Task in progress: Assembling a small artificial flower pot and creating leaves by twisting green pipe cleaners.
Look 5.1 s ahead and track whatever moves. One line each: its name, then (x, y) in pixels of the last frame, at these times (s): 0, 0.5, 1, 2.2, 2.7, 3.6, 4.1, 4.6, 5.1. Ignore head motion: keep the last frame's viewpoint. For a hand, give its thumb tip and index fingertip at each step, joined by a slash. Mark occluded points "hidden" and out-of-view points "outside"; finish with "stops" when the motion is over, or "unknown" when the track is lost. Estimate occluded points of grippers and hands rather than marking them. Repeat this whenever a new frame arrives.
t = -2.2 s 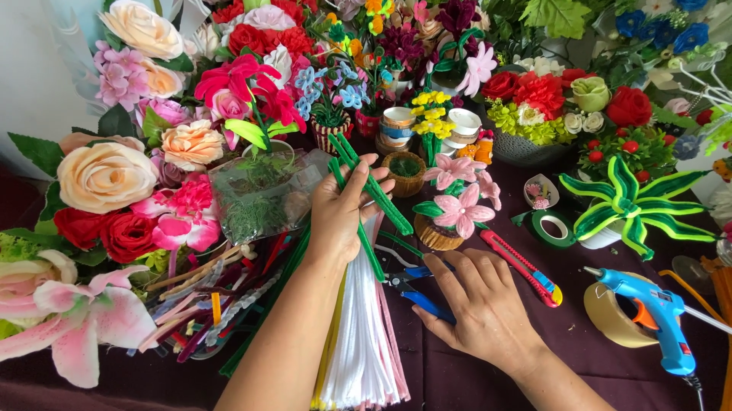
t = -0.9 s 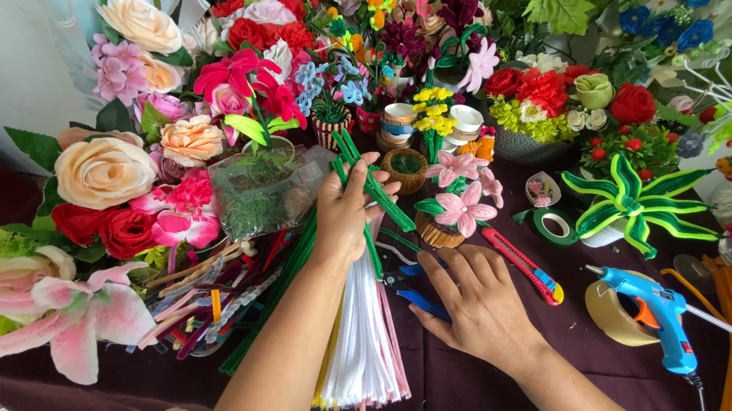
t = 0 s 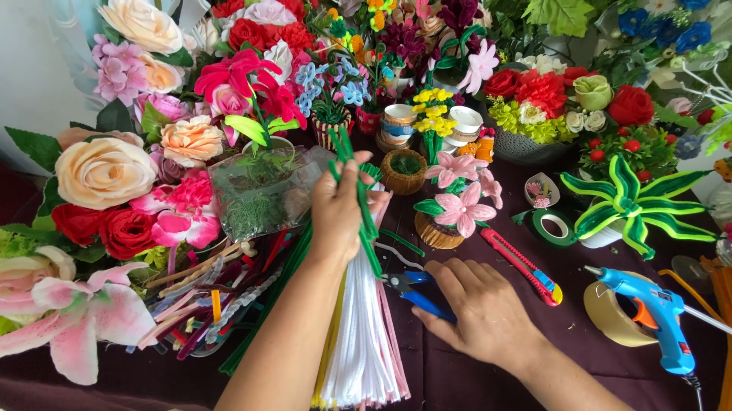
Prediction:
pink pipe-cleaner flowers in brown pot: (454, 205) (454, 205) (456, 203) (528, 174) (525, 181) stops
bunch of short green pipe cleaners: (359, 194) (361, 188) (361, 191) (367, 191) (399, 204) (449, 164) (437, 188) (454, 190) (452, 202)
left hand: (352, 165)/(367, 156) (352, 156)/(369, 146) (350, 156)/(363, 146) (361, 159)/(376, 149) (403, 185)/(411, 174) (459, 162)/(459, 154) (431, 187)/(429, 170) (448, 194)/(452, 179) (453, 187)/(455, 179)
right hand: (413, 311)/(429, 268) (426, 286)/(420, 258) (435, 249)/(481, 201) (486, 196)/(548, 188) (418, 232)/(417, 220) (456, 207)/(445, 215) (462, 211)/(453, 195) (453, 211)/(454, 210) (453, 212)/(451, 214)

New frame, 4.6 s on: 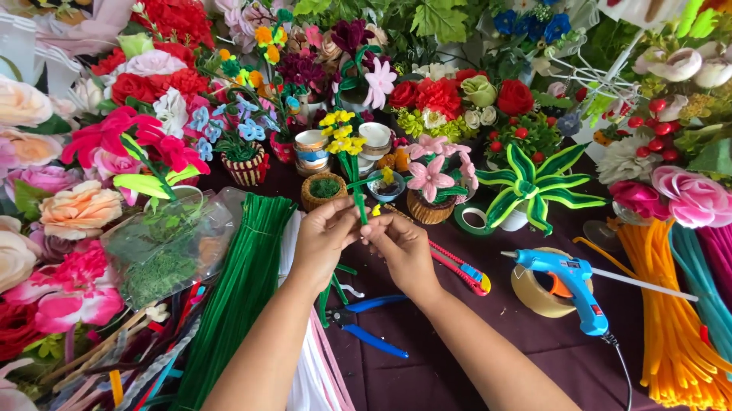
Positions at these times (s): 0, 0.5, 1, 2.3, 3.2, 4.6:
bunch of short green pipe cleaners: (360, 208) (361, 219) (356, 225) (330, 212) (307, 207) (333, 215)
short green pipe cleaner: hidden hidden hidden hidden (345, 240) (362, 215)
left hand: (356, 212)/(358, 197) (356, 206)/(360, 197) (351, 205)/(353, 195) (320, 192)/(324, 184) (314, 198)/(321, 203) (357, 206)/(361, 199)
right hand: (362, 229)/(364, 227) (364, 229)/(364, 231) (358, 228)/(360, 235) (336, 274)/(327, 274) (367, 250)/(364, 244) (356, 234)/(358, 231)

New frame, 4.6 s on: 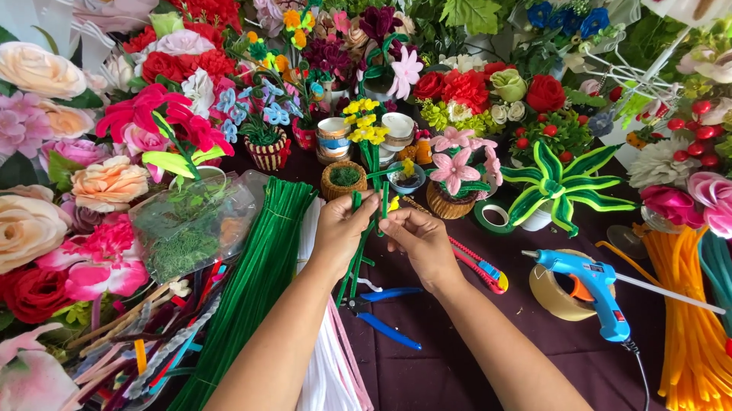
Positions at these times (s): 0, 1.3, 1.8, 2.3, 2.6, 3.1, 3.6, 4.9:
bunch of short green pipe cleaners: (356, 203) (352, 204) (351, 209) (346, 208) (333, 200) (336, 204) (346, 208) (350, 212)
short green pipe cleaner: hidden hidden hidden (352, 268) (349, 265) (380, 217) (379, 240) (382, 207)
left hand: (381, 195)/(385, 189) (372, 196)/(377, 188) (367, 192)/(372, 184) (348, 184)/(354, 181) (336, 183)/(345, 181) (374, 190)/(370, 192) (382, 205)/(380, 203) (385, 197)/(396, 190)
right hand: (378, 223)/(380, 221) (377, 219)/(375, 231) (377, 221)/(375, 223) (369, 242)/(356, 243) (364, 249)/(367, 244) (386, 222)/(381, 222) (380, 233)/(374, 225) (385, 219)/(384, 237)

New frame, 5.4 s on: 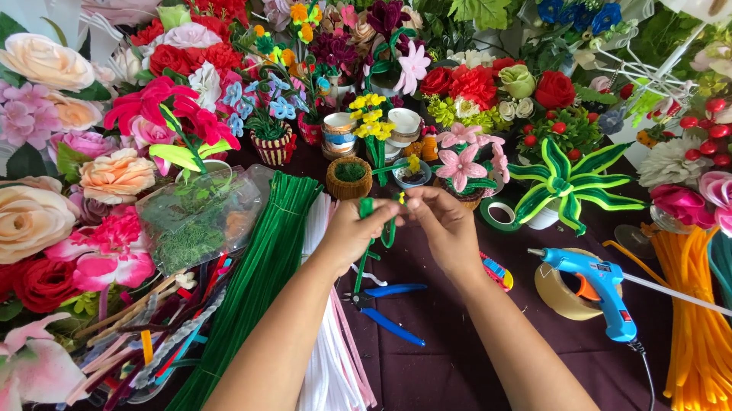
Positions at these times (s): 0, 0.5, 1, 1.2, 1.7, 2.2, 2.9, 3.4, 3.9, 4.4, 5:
bunch of short green pipe cleaners: (366, 209) (377, 219) (367, 211) (355, 204) (355, 206) (356, 207) (355, 206) (353, 206) (356, 206) (371, 212) (384, 195)
short green pipe cleaner: (390, 231) (392, 240) (390, 234) (382, 214) (386, 203) (388, 208) (387, 207) (386, 206) (386, 206) hidden hidden
left hand: (398, 204)/(404, 203) (400, 221)/(407, 220) (393, 210)/(399, 217) (389, 193)/(389, 187) (391, 196)/(392, 183) (391, 198)/(395, 188) (386, 195)/(392, 186) (388, 192)/(388, 179) (376, 185)/(384, 174) (365, 176)/(387, 161) (388, 196)/(387, 182)
right hand: (406, 203)/(404, 192) (401, 207)/(398, 210) (412, 201)/(399, 208) (392, 213)/(388, 218) (388, 217)/(392, 222) (388, 215)/(391, 221) (385, 216)/(384, 213) (383, 216)/(384, 214) (386, 216)/(386, 216) (383, 222)/(386, 219) (399, 213)/(393, 213)

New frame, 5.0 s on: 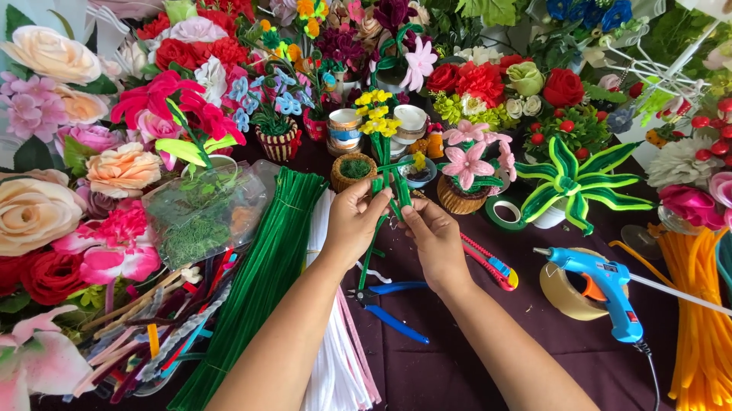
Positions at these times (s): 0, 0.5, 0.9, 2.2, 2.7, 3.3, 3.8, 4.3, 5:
bunch of short green pipe cleaners: (390, 192) (388, 198) (377, 195) (424, 200) (424, 203) (424, 201) (423, 210) (422, 209) (417, 212)
short green pipe cleaner: hidden hidden (381, 245) (381, 245) (381, 245) (381, 245) (382, 238) (381, 244) (389, 208)
left hand: (394, 192)/(393, 178) (387, 189)/(389, 183) (365, 174)/(365, 171) (389, 195)/(387, 193) (416, 216)/(418, 213) (422, 216)/(420, 215) (381, 240)/(376, 232) (384, 230)/(381, 225) (388, 220)/(384, 214)
right hand: (404, 209)/(399, 210) (398, 209)/(398, 207) (392, 215)/(398, 212) (444, 189)/(439, 187) (432, 195)/(428, 192) (429, 198)/(427, 197) (425, 195)/(422, 194) (423, 195)/(420, 195) (411, 204)/(414, 199)

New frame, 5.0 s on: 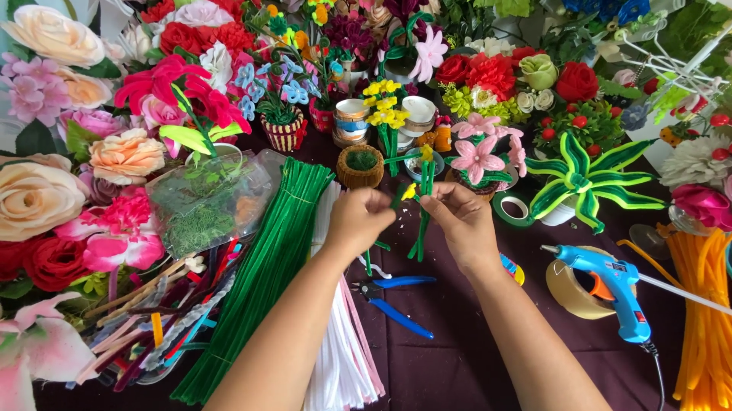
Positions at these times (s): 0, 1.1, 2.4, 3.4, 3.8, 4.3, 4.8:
bunch of short green pipe cleaners: (426, 205) (402, 194) (425, 211) (396, 176) (409, 186) (443, 193) (452, 190)
short green pipe cleaner: (397, 201) (388, 186) hidden hidden hidden hidden hidden
left hand: (396, 214)/(391, 207) (403, 201)/(393, 171) (429, 218)/(439, 214) (401, 180)/(412, 176) (413, 190)/(423, 193) (430, 210)/(436, 229) (427, 211)/(437, 214)
right hand: (420, 197)/(423, 193) (411, 205)/(407, 199) (429, 190)/(433, 198) (397, 220)/(397, 220) (419, 194)/(416, 191) (441, 189)/(437, 194) (451, 185)/(445, 188)

